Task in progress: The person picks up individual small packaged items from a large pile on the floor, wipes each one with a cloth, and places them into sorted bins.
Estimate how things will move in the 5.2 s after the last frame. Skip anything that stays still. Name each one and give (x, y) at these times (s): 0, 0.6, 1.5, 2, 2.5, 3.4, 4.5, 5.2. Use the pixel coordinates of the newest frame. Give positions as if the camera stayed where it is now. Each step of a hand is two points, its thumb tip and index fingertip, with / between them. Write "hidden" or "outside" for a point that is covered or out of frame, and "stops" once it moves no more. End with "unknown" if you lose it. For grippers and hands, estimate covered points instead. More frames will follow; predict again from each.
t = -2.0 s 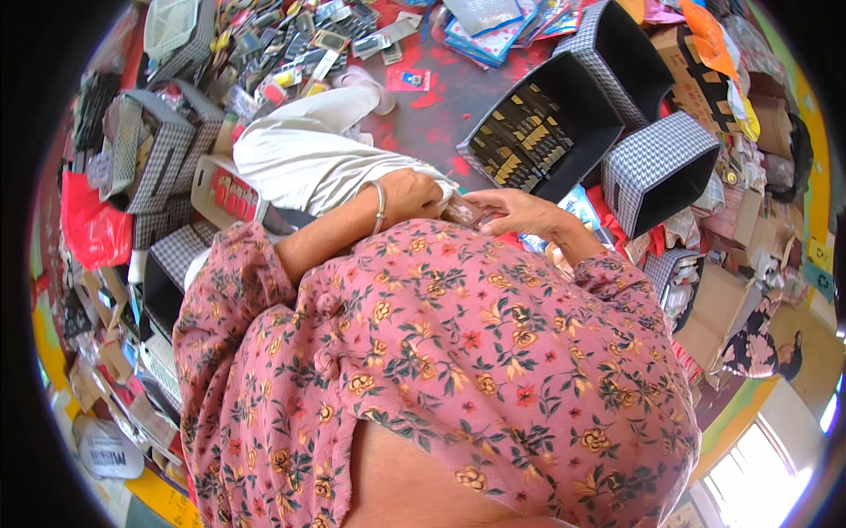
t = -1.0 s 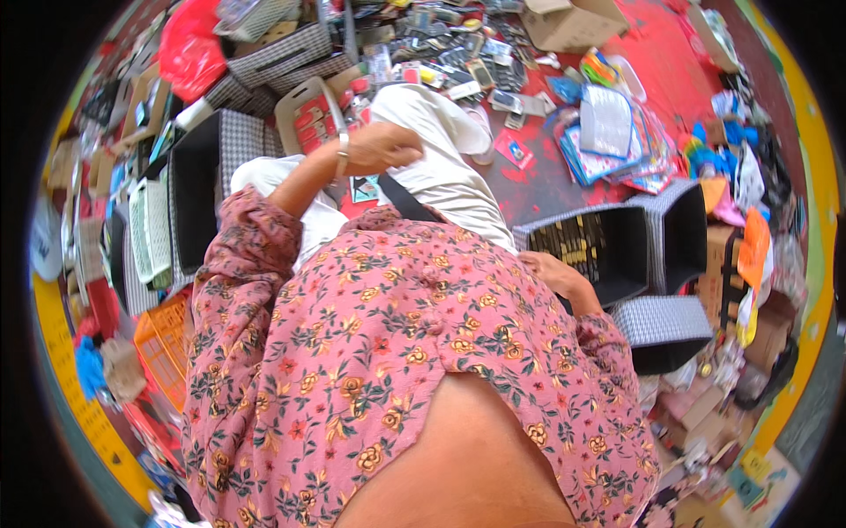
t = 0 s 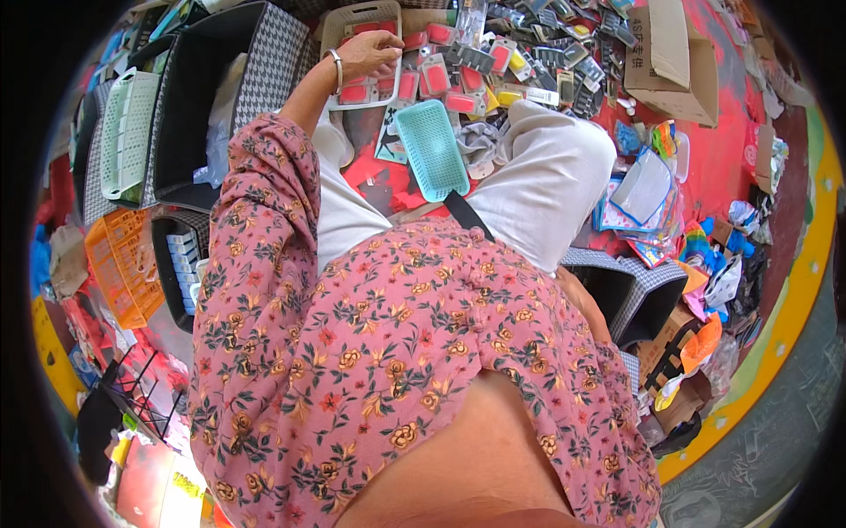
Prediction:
grey wiping cloth: (478, 140) (478, 140) (495, 115) (468, 134) (472, 133) (479, 14) outside outside
red item in blister pack: (463, 102) (463, 102) hidden hidden (481, 109) outside (463, 6) outside
left hand: (399, 51)/(401, 46) (382, 7)/outside (400, 13)/(387, 6) (309, 14)/(294, 9) (345, 14)/(329, 6) (454, 11)/(483, 20) (430, 6)/(472, 21) (426, 1)/(454, 7)
right hand: (546, 280)/(546, 265) (513, 61)/(523, 63) (507, 113)/(511, 110) (481, 137)/(481, 116) (482, 134)/(484, 120) (514, 15)/(507, 2) outside outside

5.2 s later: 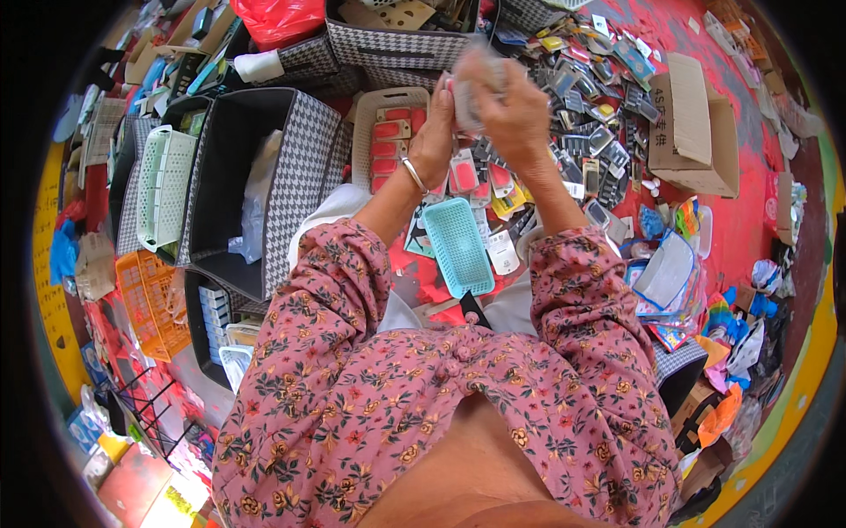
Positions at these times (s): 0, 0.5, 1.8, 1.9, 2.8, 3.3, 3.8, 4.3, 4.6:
grey wiping cloth: (476, 84) (529, 103) (513, 116) (535, 115) (470, 134) (433, 147) (570, 119) (531, 207) (525, 194)
red item in blister pack: (447, 95) (448, 100) (416, 98) (419, 98) (424, 99) (392, 118) (385, 111) stops
left hand: (441, 90)/(467, 95) (420, 73)/(470, 86) (409, 83)/(422, 85) (411, 83)/(423, 84) (519, 269)/(514, 263) (482, 281)/(478, 279) (450, 242)/(441, 226) (449, 239)/(442, 222) (449, 249)/(452, 232)
right hand: (481, 80)/(492, 79) (544, 78)/(540, 79) (518, 86)/(533, 97) (532, 89)/(546, 90) (444, 97)/(448, 99) (409, 110)/(420, 109) (577, 75)/(575, 83) (539, 176)/(541, 179) (529, 161)/(542, 173)

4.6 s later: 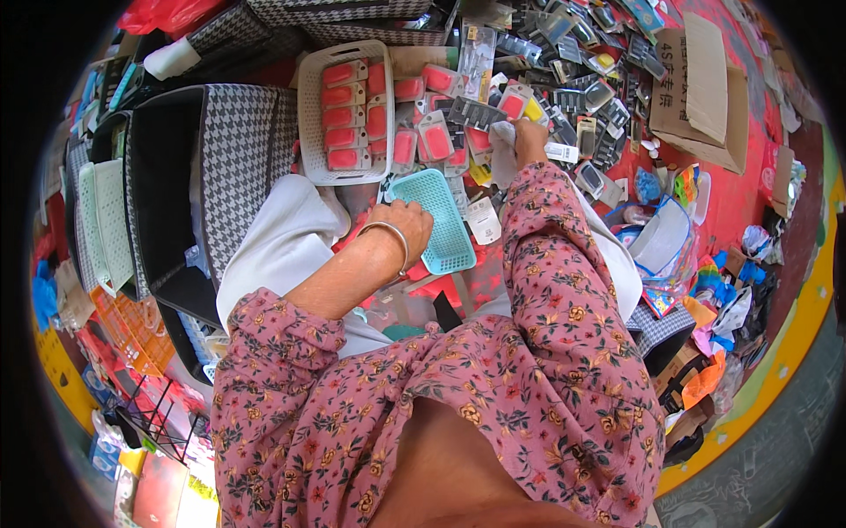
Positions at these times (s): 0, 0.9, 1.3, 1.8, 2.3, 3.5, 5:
grey wiping cloth: (504, 153) (444, 188) (463, 103) (524, 50) (502, 95) (414, 207) (488, 141)
red item in blister pack: (513, 103) (374, 124) (355, 138) (407, 174) (357, 121) (335, 111) (423, 89)
left hand: (414, 242)/(415, 221) (333, 69)/(419, 64) (330, 90)/(389, 88) (396, 109)/(452, 133) (319, 80)/(395, 81) (291, 84)/(349, 69) (467, 267)/(474, 245)
right hand: (508, 116)/(524, 128) (431, 123)/(424, 119) (497, 47)/(492, 51) (550, 11)/(559, 15) (510, 56)/(527, 56) (400, 181)/(403, 170) (469, 92)/(467, 92)

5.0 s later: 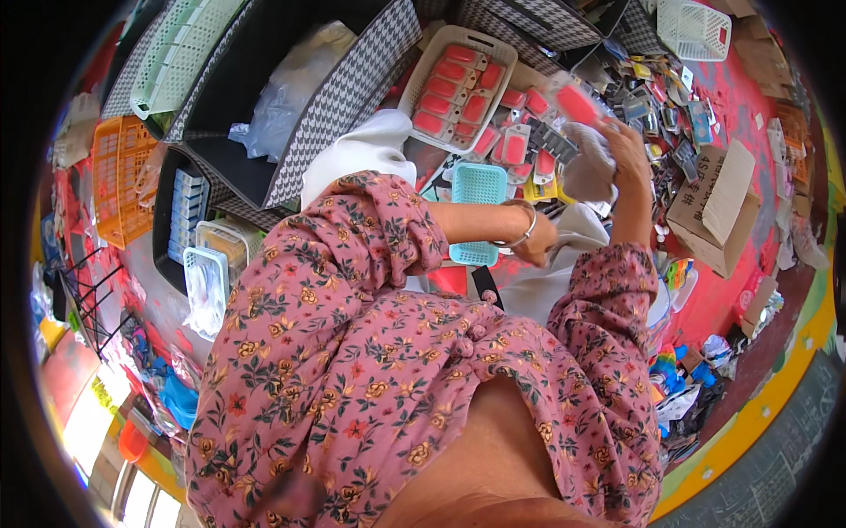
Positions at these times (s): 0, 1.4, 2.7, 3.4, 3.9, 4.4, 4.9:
grey wiping cloth: (591, 165) (474, 155) (482, 160) (536, 158) (588, 160) (588, 176) (584, 82)
red item in blister pack: (575, 103) (478, 114) (469, 115) stops
red item in blister pack: (514, 145) hidden hidden (514, 150) (604, 107) (580, 89) (574, 99)
left hand: (535, 258)/(541, 243) (499, 269)/(506, 244) (481, 254)/(486, 237) (481, 253)/(483, 238) (566, 88)/(564, 82) (557, 61)/(586, 85) (567, 85)/(590, 109)
right hand: (598, 124)/(591, 123) (477, 130)/(481, 130) (479, 133)/(470, 121) (499, 160)/(519, 161) (586, 139)/(588, 139) (615, 123)/(604, 127) (598, 94)/(603, 96)

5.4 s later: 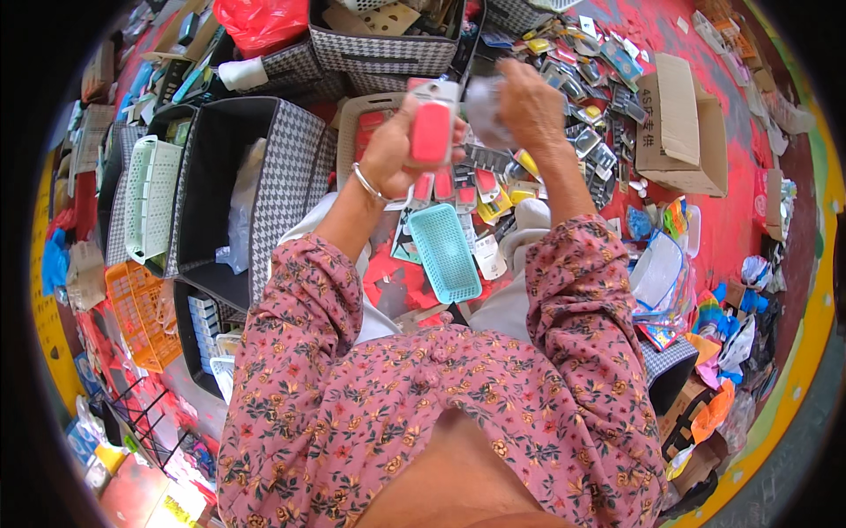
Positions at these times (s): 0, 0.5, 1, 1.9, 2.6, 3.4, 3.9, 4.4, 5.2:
grey wiping cloth: (488, 110) (417, 116) (432, 116) (511, 217) (522, 166) (427, 190) (414, 197) (399, 184) (439, 186)
red item in blister pack: (431, 125) (408, 97) (421, 94) (417, 105) (472, 109) (404, 156) (407, 154) (401, 139) (415, 164)
left hand: (412, 97)/(458, 115) (396, 93)/(432, 92) (406, 97)/(441, 94) (383, 86)/(416, 84) (511, 253)/(506, 244) (464, 304)/(461, 285) (462, 309)/(461, 282) (454, 314)/(456, 280) (465, 305)/(460, 276)
right hand: (504, 80)/(507, 74) (418, 129)/(429, 111) (436, 112)/(447, 108) (472, 149)/(482, 151) (495, 114)/(499, 120) (430, 171)/(432, 171) (415, 167)/(404, 169) (414, 164)/(416, 165) (400, 192)/(402, 190)

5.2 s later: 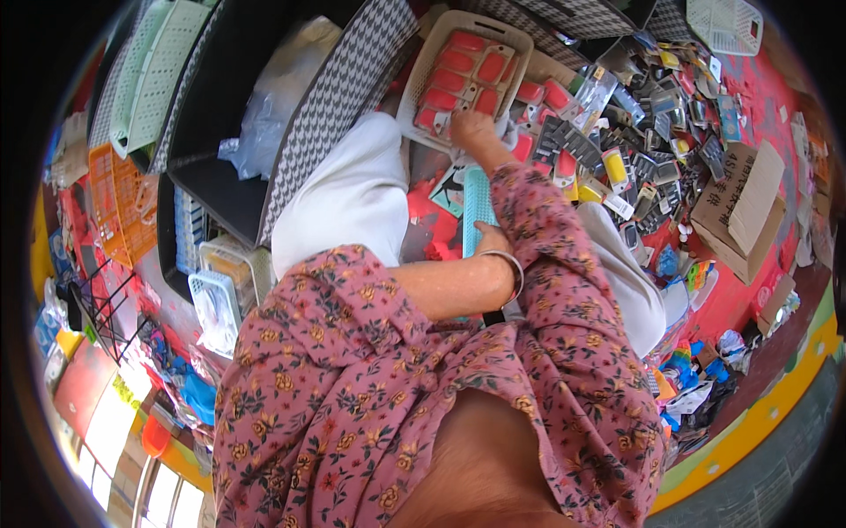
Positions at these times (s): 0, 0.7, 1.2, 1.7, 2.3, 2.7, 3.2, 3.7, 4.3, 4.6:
grey wiping cloth: (502, 137) (471, 135) (472, 131) (544, 164) (565, 181) (546, 186) (550, 172) (551, 186) (566, 66) (604, 163)
red item in blister pack: (485, 103) (487, 99) (482, 96) (467, 109) (467, 109) (467, 109) (467, 109) hidden hidden hidden
red item in blister pack: (566, 165) (566, 165) (566, 165) (566, 165) (566, 165) (555, 155) (565, 144) (595, 133) (564, 118) (549, 112)
left hand: (498, 287)/(500, 251) (493, 279)/(496, 251) (490, 287)/(496, 253) (481, 271)/(483, 252) (487, 265)/(488, 251) (484, 261)/(484, 246) (497, 254)/(495, 246) (563, 85)/(584, 109) (525, 49)/(574, 72) (499, 26)/(562, 75)
right hand: (457, 127)/(459, 125) (468, 115)/(476, 113) (480, 101)/(485, 99) (536, 128)/(541, 129) (577, 161)/(579, 157) (557, 169)/(564, 161) (558, 149)/(576, 151) (551, 136)/(576, 130) (543, 107)/(554, 88) (618, 112)/(614, 103)

